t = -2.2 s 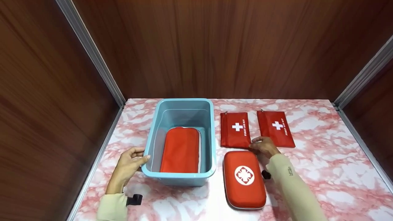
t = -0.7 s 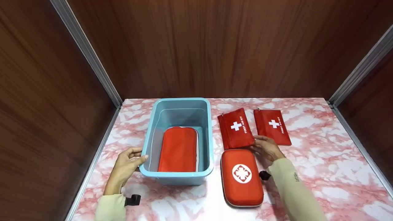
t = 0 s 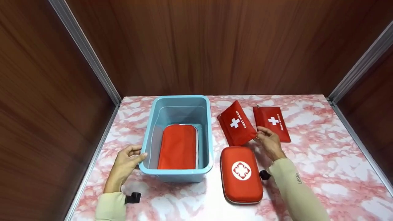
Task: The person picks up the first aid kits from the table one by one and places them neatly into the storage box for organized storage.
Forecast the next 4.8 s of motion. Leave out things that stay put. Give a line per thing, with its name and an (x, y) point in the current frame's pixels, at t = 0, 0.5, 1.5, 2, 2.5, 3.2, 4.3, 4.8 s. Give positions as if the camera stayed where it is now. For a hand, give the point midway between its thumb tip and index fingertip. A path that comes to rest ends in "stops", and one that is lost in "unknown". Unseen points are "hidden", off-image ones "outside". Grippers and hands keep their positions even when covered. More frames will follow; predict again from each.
red first aid zipper pouch: (236, 125) (238, 122) (236, 119) (236, 117) (237, 114) (237, 111) (234, 105) (231, 105)
right hand: (259, 129) (262, 126) (263, 122) (264, 120) (266, 118) (267, 115) (265, 110) (263, 111)

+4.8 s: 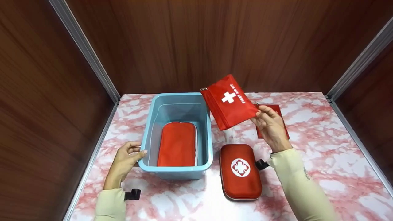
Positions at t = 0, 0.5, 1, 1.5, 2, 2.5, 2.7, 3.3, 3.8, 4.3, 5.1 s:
red first aid zipper pouch: (229, 102) (224, 103) (216, 108) (210, 111) (206, 117) (200, 121) (197, 123) (187, 142) stops
right hand: (261, 108) (255, 110) (247, 113) (240, 116) (233, 118) (224, 119) (220, 120) (213, 121) (219, 119) (222, 117) (229, 117)

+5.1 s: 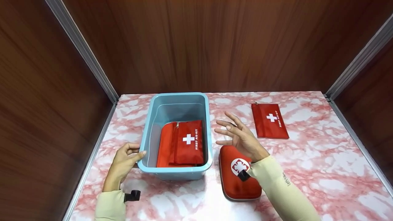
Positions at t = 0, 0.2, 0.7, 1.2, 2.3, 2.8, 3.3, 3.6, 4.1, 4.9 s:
right hand: (228, 117) (230, 118) (235, 119) (238, 119) (245, 118) (248, 119) (253, 118) (256, 119) (260, 118) (264, 119)

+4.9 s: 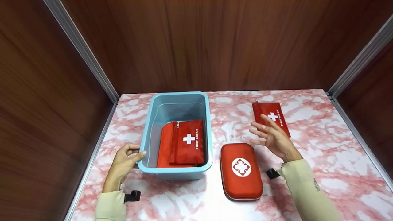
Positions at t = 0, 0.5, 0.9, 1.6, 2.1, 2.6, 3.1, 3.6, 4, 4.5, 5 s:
right hand: (265, 119) (269, 120) (272, 121) (282, 120) (285, 120) (288, 120) (292, 119) (294, 120) (297, 119) (299, 121) (299, 123)

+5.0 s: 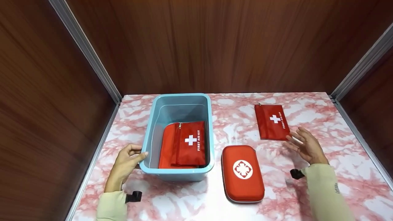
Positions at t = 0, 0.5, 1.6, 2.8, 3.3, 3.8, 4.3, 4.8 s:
right hand: (302, 126) (303, 128) (305, 130) (300, 131) (294, 133) (292, 133) (291, 137) (290, 133)

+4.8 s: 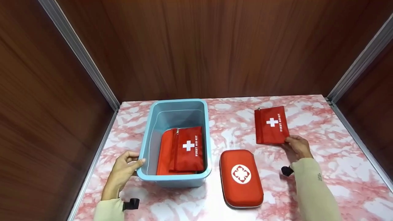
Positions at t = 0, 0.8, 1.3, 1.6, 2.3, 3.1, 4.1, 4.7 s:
red first aid zipper pouch: (271, 125) (266, 132) (265, 133) (266, 132) (268, 130) (271, 128) (273, 126) (272, 124)
right hand: (287, 137) (282, 140) (281, 142) (283, 141) (284, 134) (286, 130) (286, 126) (287, 123)

